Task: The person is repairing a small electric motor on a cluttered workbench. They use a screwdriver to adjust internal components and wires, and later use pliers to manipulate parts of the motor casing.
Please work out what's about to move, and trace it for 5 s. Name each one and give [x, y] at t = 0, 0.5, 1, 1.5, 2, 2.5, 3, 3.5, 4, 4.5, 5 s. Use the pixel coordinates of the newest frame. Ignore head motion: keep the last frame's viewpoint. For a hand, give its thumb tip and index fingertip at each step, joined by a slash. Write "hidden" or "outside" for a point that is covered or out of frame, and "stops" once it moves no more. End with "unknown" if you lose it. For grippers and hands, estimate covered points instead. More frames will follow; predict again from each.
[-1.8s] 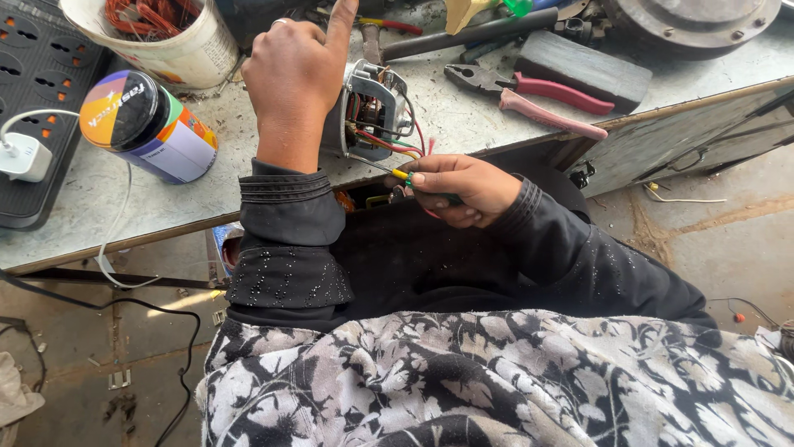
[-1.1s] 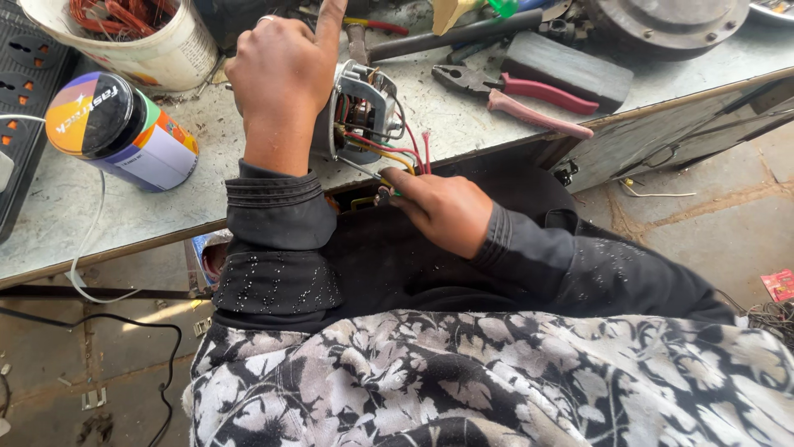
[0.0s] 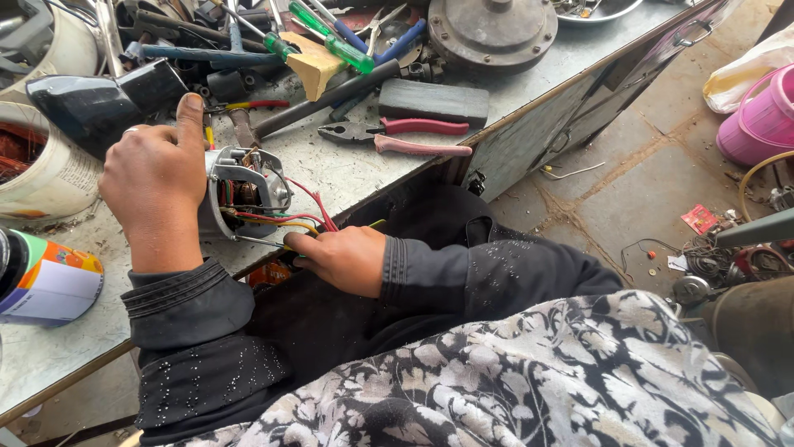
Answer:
grey electric motor with coloured wires: [226, 194] [220, 191] [209, 198] [206, 199] [206, 194] [221, 189] [221, 186] [223, 187] [230, 185] [231, 174] [225, 149]
green-handled screwdriver with yellow collar: [290, 248] [347, 320] [345, 287] [340, 278] [340, 276] [339, 276] [343, 274] stops
left hand: [195, 98]/[185, 145] [194, 103]/[182, 136] [188, 112]/[171, 138] [183, 111]/[179, 144] [183, 112]/[180, 146] [186, 102]/[178, 132] [194, 98]/[183, 129] [193, 98]/[184, 132] [196, 95]/[187, 132] [186, 72]/[193, 131] [184, 104]/[189, 125]
right hand: [304, 268]/[297, 242] [365, 336]/[345, 326] [356, 304]/[348, 298] [347, 292]/[342, 287] [346, 289]/[344, 285] [344, 286]/[343, 283] [348, 285]/[351, 284] stops

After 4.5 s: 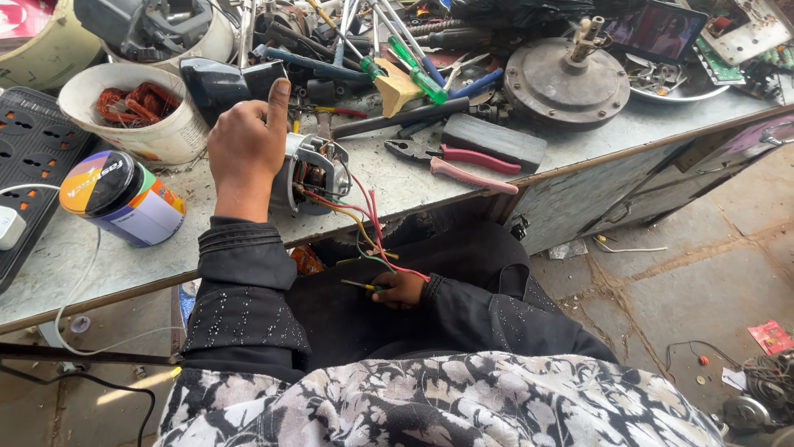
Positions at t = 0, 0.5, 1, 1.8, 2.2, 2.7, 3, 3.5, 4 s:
grey electric motor with coloured wires: [298, 171] [299, 150] [284, 162] [287, 165] [294, 174] [304, 182] [308, 185] [296, 186] [300, 193]
green-handled screwdriver with yellow collar: [371, 287] [372, 288] [372, 289] [370, 290] [370, 291] [369, 294] [368, 294] [376, 278] [350, 255]
left hand: [286, 84]/[277, 131] [277, 108]/[276, 125] [277, 153]/[252, 133] [314, 99]/[286, 127] [320, 119]/[287, 133] [318, 156]/[305, 144] [318, 164]/[304, 138] [315, 128]/[284, 144] [300, 119]/[280, 147]
right hand: [374, 299]/[371, 296] [376, 299]/[372, 297] [376, 301]/[373, 299] [373, 303]/[370, 296] [373, 304]/[371, 292] [374, 306]/[369, 294] [368, 310]/[358, 291] [385, 289]/[364, 286] [362, 257]/[340, 262]

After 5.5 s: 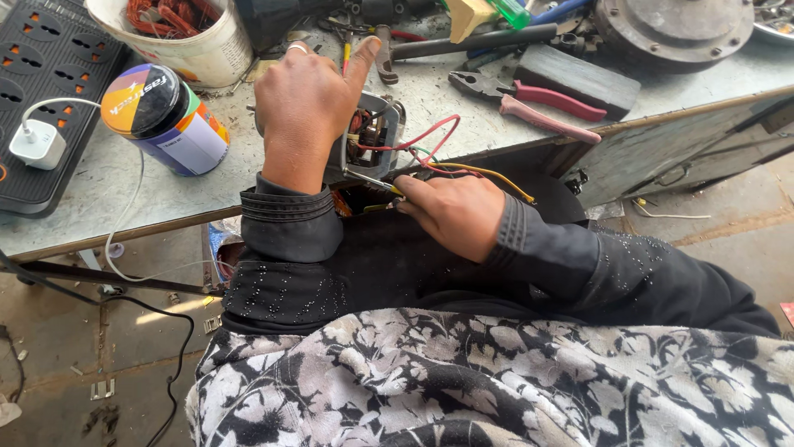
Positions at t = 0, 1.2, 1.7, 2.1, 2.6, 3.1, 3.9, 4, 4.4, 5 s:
grey electric motor with coloured wires: [347, 134] [341, 140] [345, 142] [346, 141] [352, 137] [356, 125] [323, 116] stops
green-handled screwdriver with yellow collar: [397, 190] [411, 243] [409, 251] [408, 250] [410, 248] [412, 239] [425, 248] [427, 246] [426, 252] [421, 258]
left hand: [374, 50]/[324, 80] [351, 57]/[315, 88] [352, 58]/[314, 88] [352, 58]/[314, 88] [350, 54]/[316, 82] [352, 35]/[321, 68] outside outside outside outside
right hand: [404, 212]/[405, 188] [414, 252]/[409, 249] [411, 260]/[405, 255] [411, 260]/[406, 254] [412, 258]/[407, 253] [414, 241]/[413, 247] [426, 248]/[423, 254] [428, 248]/[425, 253] [425, 253]/[424, 258] [418, 259]/[423, 269]

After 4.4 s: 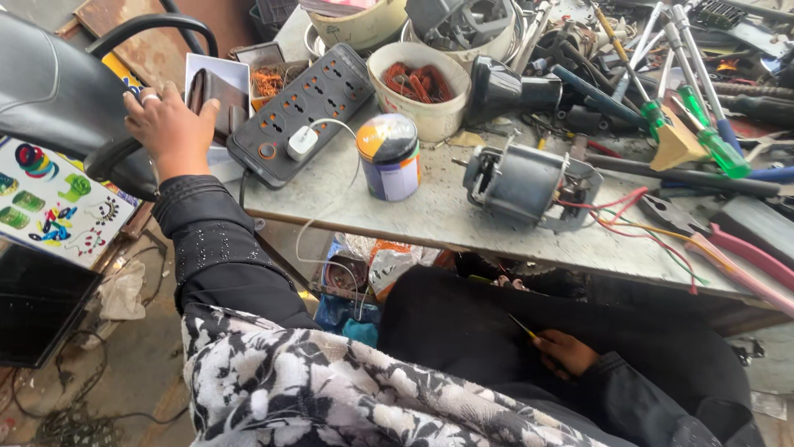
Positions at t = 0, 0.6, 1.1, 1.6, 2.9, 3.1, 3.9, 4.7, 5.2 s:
green-handled screwdriver with yellow collar: [535, 338] [528, 342] [509, 333] [504, 326] [517, 331] [515, 330] [505, 325] [524, 305] [526, 307]
left hand: [219, 97]/[167, 79] [233, 103]/[198, 78] [637, 56]/outside outside [698, 66]/[707, 10] [560, 143]/[536, 111] [529, 172]/[526, 158] [546, 310]/[553, 294] [516, 292]/[512, 283]
right hand: [534, 338]/[530, 343] [526, 341]/[526, 354] [511, 337]/[510, 337] [510, 344]/[506, 335] [510, 362]/[504, 345] [505, 348]/[502, 332] [510, 340]/[507, 328] [523, 318]/[522, 304] [527, 319]/[524, 308]

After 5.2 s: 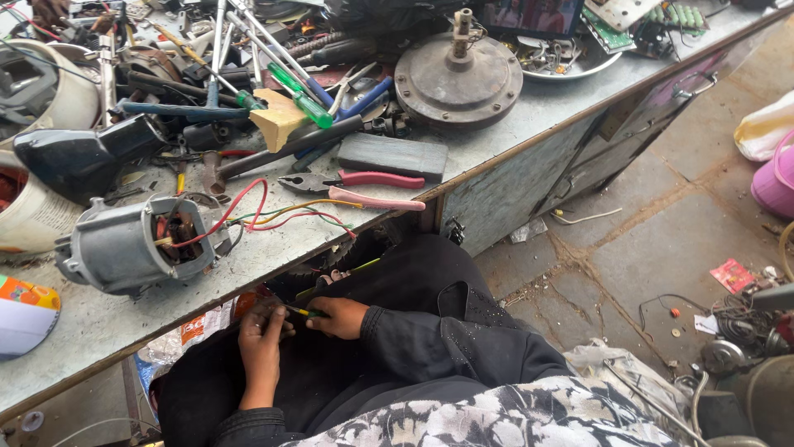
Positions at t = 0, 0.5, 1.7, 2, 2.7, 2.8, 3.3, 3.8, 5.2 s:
left hand: [282, 309]/[279, 301] [273, 305]/[274, 304] [270, 303]/[275, 305] [272, 304]/[277, 304] [272, 304]/[277, 304] [272, 304]/[277, 304] [273, 303]/[278, 304] [272, 305]/[274, 302] [95, 222]/[65, 221]

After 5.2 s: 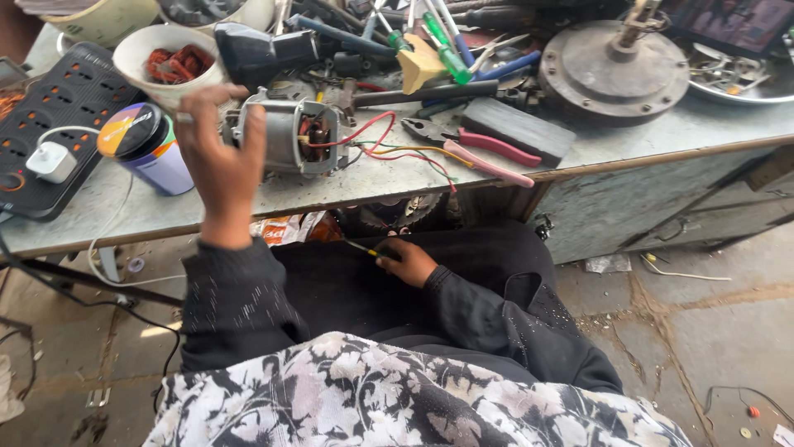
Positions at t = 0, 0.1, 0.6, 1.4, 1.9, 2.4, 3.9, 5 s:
grey electric motor with coloured wires: [283, 137] [280, 135] [279, 139] [290, 140] [298, 141] [303, 145] [300, 148] [310, 155]
green-handled screwdriver with yellow collar: [373, 253] [372, 253] [378, 243] [484, 92] [476, 92] stops
left hand: [258, 109]/[239, 100] [249, 95]/[231, 80] [258, 129]/[236, 104] [262, 131]/[245, 114] [217, 132]/[221, 114] [230, 160]/[232, 145] [277, 230]/[257, 179] [308, 200]/[283, 196]
right hand: [379, 262]/[378, 250] [378, 263]/[377, 250] [405, 261]/[388, 239] [487, 116]/[490, 99] [376, 167]/[372, 137] [365, 165]/[365, 147] [372, 162]/[369, 152] [372, 165]/[369, 155]

